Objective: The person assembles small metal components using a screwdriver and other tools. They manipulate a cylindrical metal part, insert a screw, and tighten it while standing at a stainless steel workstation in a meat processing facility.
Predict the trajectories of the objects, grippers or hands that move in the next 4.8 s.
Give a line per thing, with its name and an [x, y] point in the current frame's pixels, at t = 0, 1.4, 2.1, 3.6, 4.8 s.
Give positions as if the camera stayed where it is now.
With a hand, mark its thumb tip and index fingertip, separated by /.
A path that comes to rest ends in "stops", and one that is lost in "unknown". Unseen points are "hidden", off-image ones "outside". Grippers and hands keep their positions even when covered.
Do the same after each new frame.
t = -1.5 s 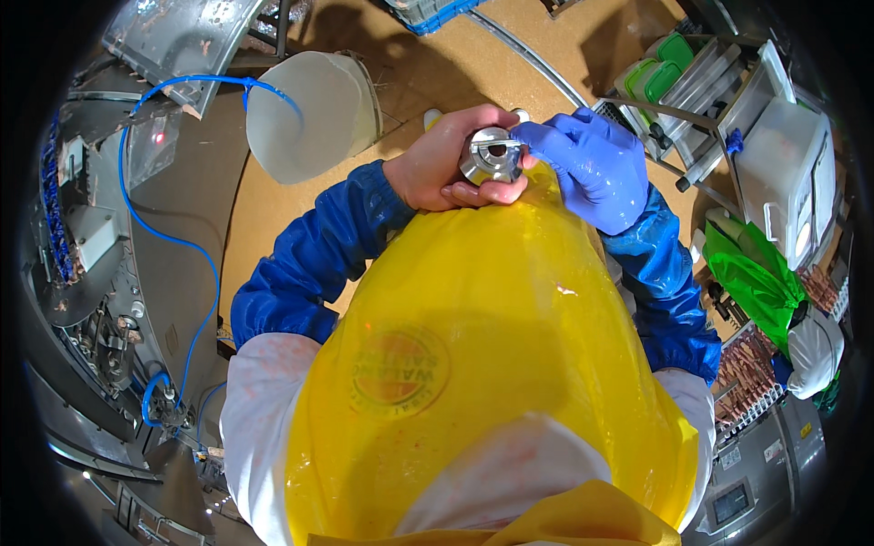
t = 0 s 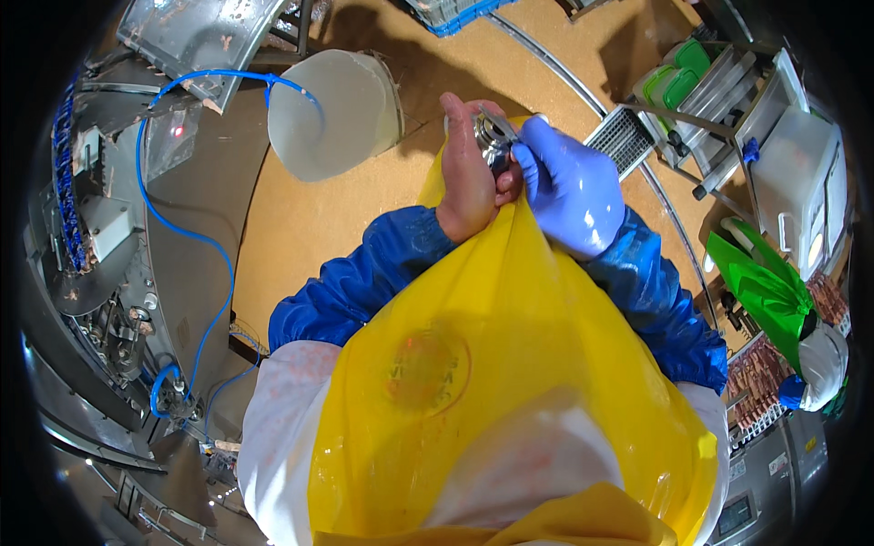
round flanged steel fitting: [494, 141] [505, 157] [501, 149] [556, 121] [564, 112]
small steel scissors: [508, 130] [523, 141] [518, 124] [592, 117] [614, 118]
left hand: [438, 94]/[501, 114] [469, 101]/[529, 146] [469, 99]/[530, 145] [555, 71]/[560, 119] [559, 115]/[566, 121]
right hand: [519, 159]/[526, 150] [548, 171]/[541, 165] [549, 147]/[534, 122] [582, 112]/[561, 115] [595, 112]/[581, 118]

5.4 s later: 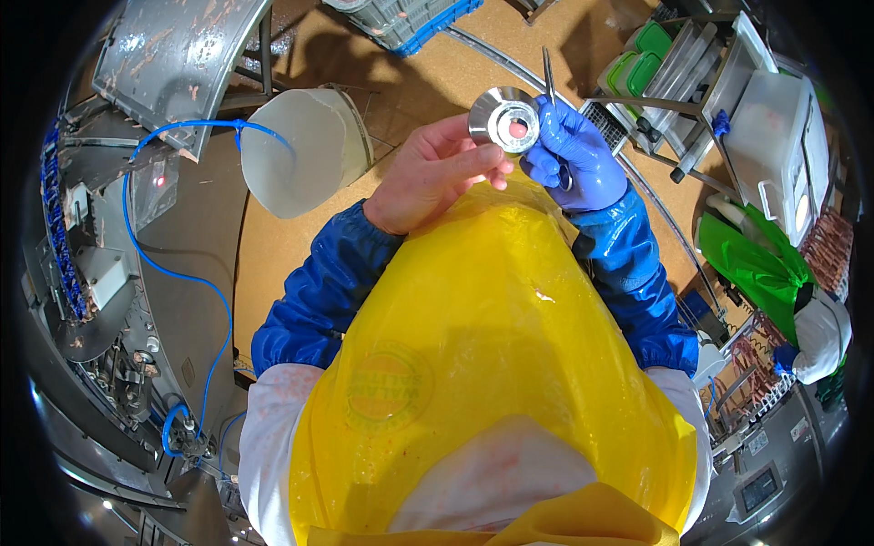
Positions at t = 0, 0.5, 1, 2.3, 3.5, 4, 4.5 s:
round flanged steel fitting: [505, 120] [500, 117] [501, 118] [492, 114] [477, 142] [482, 129] [457, 139]
small steel scissors: [554, 116] [552, 113] [550, 112] [524, 115] [514, 132] [518, 120] [514, 128]
left hand: [490, 154]/[512, 132] [479, 137]/[508, 129] [478, 140]/[512, 125] [483, 169]/[501, 133] [482, 188]/[504, 153] [481, 173]/[488, 151] [443, 125]/[471, 133]
right hand: [545, 113]/[526, 118] [539, 113]/[523, 117] [538, 114]/[522, 118] [485, 139]/[506, 106] [484, 179]/[492, 130] [481, 156]/[486, 124] [505, 153]/[512, 119]

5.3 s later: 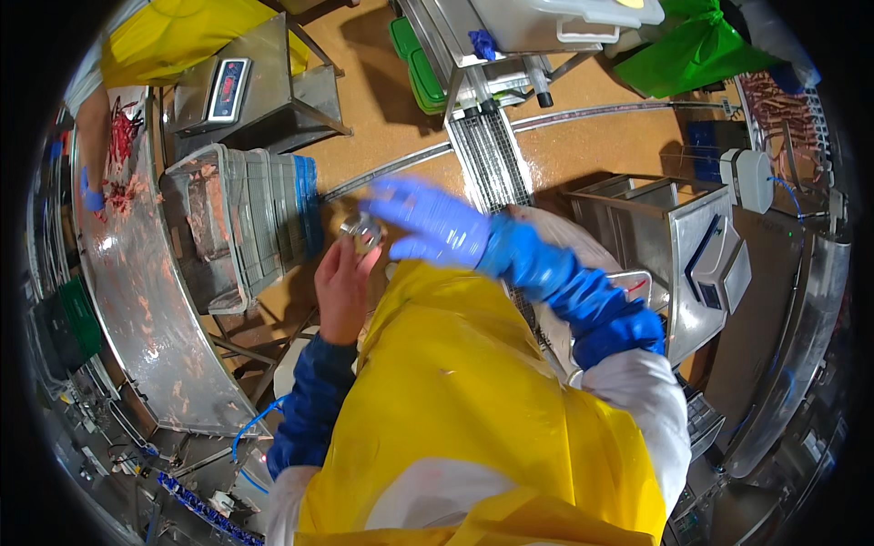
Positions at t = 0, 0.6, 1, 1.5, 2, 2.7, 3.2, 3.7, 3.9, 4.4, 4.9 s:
round flanged steel fitting: [362, 232] [429, 300] [403, 286] [422, 231] [423, 200] [378, 370] hidden hidden hidden hidden hidden
plastic jar with black tape bands: hidden hidden hidden hidden hidden [374, 252] [405, 425] [460, 487] [467, 499] [438, 513] [409, 528]
clear ribbed plastic cap: hidden hidden hidden hidden hidden [376, 227] [374, 433] [439, 505] [446, 510] [423, 519] [389, 533]
left hand: [346, 248]/[367, 244] [436, 317]/[433, 306] [406, 289]/[412, 278] [423, 234]/[428, 230] [429, 196]/[435, 204] [375, 365]/[393, 362] [410, 454]/[412, 447] [455, 490]/[446, 477] [468, 504]/[464, 493] [443, 515]/[437, 514] [405, 532]/[406, 528]
right hand: [422, 145]/[411, 121] [455, 282]/[436, 282] [502, 199]/[510, 199] [526, 42]/[541, 39] [527, 39]/[539, 34] [367, 233]/[361, 223] [377, 423]/[368, 431] [437, 492]/[433, 499] [449, 506]/[443, 494] [420, 519]/[426, 502] [393, 530]/[391, 522]

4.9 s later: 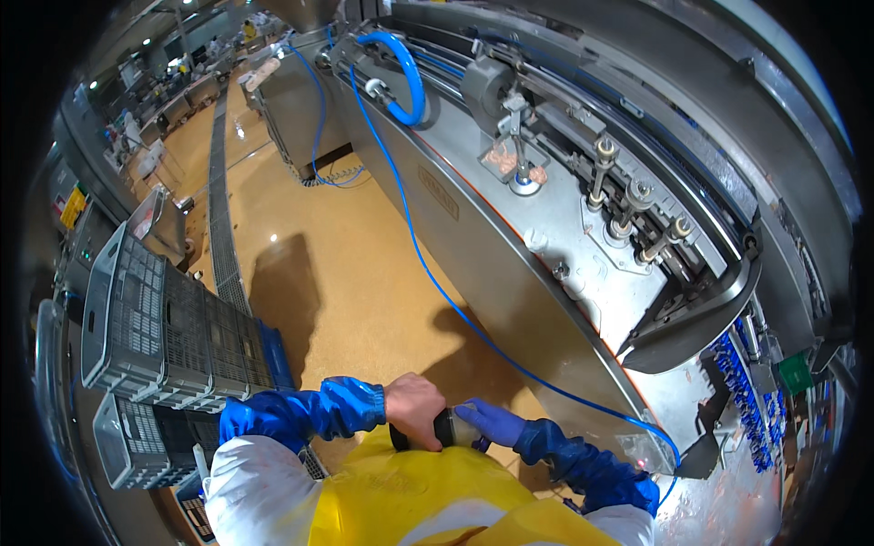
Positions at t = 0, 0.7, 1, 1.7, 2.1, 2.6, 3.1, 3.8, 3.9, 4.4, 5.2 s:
round flanged steel fitting: hidden hidden hidden hidden [496, 273] [504, 285] [510, 297] [508, 290] [505, 289] [497, 284] hidden
plastic jar with black tape bands: [425, 430] [454, 301] [509, 259] [530, 280] [542, 293] [543, 284] [548, 301] [549, 304] [549, 304] [562, 316] [551, 337]
clear ribbed plastic cap: [466, 427] [515, 323] [600, 315] [597, 306] stops
dark gray-green seal disc: hidden hidden hidden hidden hidden hidden [525, 290] [524, 291] [523, 292] [526, 273] [545, 257]
left hand: [434, 444]/[427, 416] [438, 328]/[470, 315] [494, 291]/[527, 254] [521, 306]/[550, 265] [508, 306]/[532, 260] [514, 316]/[531, 302] [525, 314]/[539, 305] [520, 303]/[528, 301] [518, 305]/[527, 299] [525, 265]/[528, 282] [547, 258]/[543, 257]
right hand: [458, 435]/[455, 402] [526, 339]/[511, 297] [586, 323]/[618, 306] [556, 287]/[538, 275] [575, 299]/[556, 288] [566, 290]/[577, 287] [589, 311]/[572, 307] [586, 313]/[568, 303] [585, 313]/[568, 302] [592, 334]/[574, 325] [576, 356]/[565, 346]

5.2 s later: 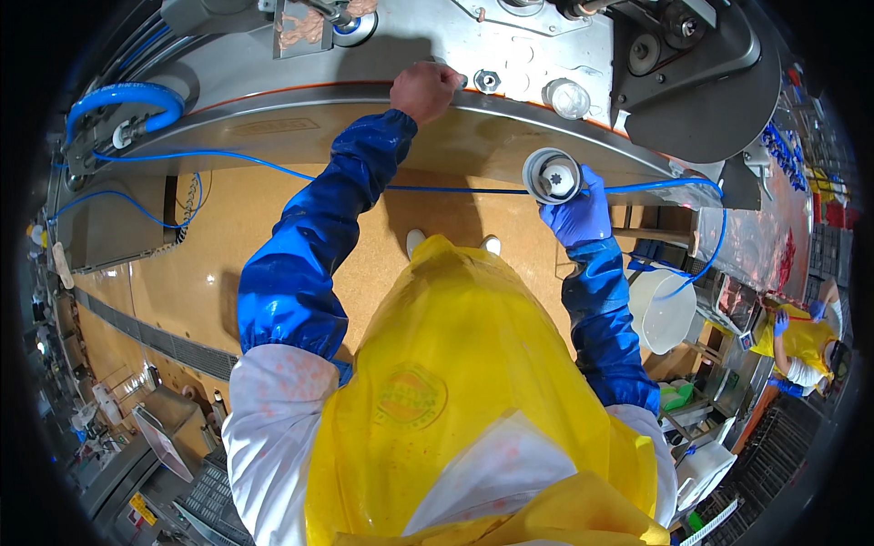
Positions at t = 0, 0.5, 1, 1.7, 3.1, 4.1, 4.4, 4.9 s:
round flanged steel fitting: hidden hidden hidden hidden [452, 163] [434, 168] [388, 147] [408, 153]
plastic jar with black tape bands: [553, 176] [558, 161] [479, 223] [371, 46] [373, 66] stops
steel hex nut: [486, 82] [486, 82] [487, 80] [485, 87] [477, 133] [481, 117] [492, 84] [493, 82]
red seal disc: hidden hidden hidden hidden hidden [453, 127] [395, 98] [421, 103]
left hand: [460, 78]/[452, 81] [498, 149]/[494, 101] [461, 255]/[472, 195] [397, 69]/[367, 45] [470, 132]/[478, 131] [443, 128]/[459, 133] [379, 102]/[403, 99] [401, 105]/[424, 105]
right hand: [584, 168]/[561, 162] [574, 166]/[537, 161] [488, 101]/[497, 72] [476, 93]/[492, 82] [486, 132]/[481, 119] [501, 109]/[484, 106] [490, 78]/[494, 66] [428, 120]/[417, 82]

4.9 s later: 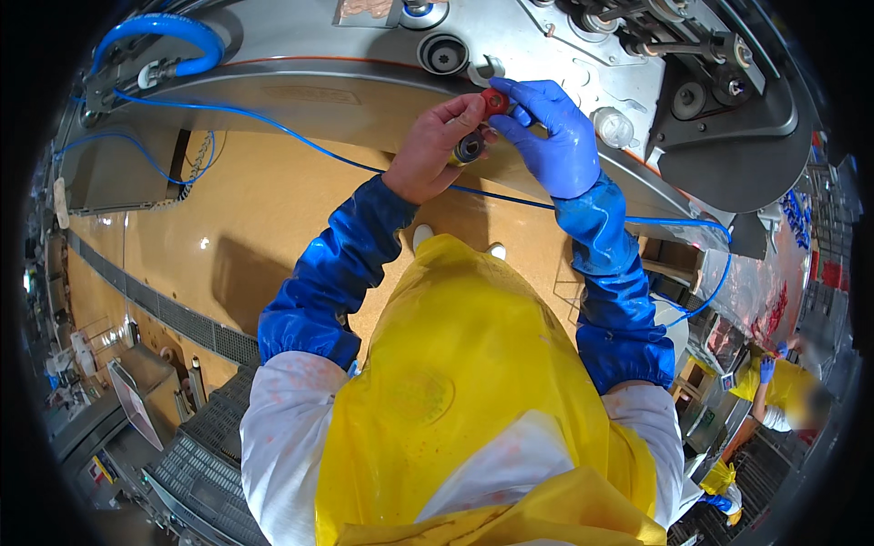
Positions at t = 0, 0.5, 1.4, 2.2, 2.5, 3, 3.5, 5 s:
plastic jar with black tape bands: [442, 55] [442, 55] [502, 255] [529, 298] [570, 351] [606, 434] [634, 459] [634, 482]
clear ribbed plastic cap: [612, 128] [612, 128] [606, 123] [580, 316] [593, 371] [605, 448] [622, 474] [626, 486]
red seal disc: [493, 102] [462, 52] hidden hidden hidden hidden hidden hidden
left hand: [474, 99]/[492, 105] [455, 94]/[405, 36] [486, 280]/[518, 249] [520, 320]/[548, 303] [553, 367]/[574, 352] [593, 436]/[596, 424] [623, 465]/[622, 453] [632, 479]/[633, 482]
right hand: [497, 120]/[497, 82] [458, 69]/[466, 44] [592, 138]/[606, 108] [589, 343]/[597, 295] [585, 390]/[605, 357] [593, 453]/[610, 434] [616, 482]/[623, 470] [630, 482]/[624, 472]

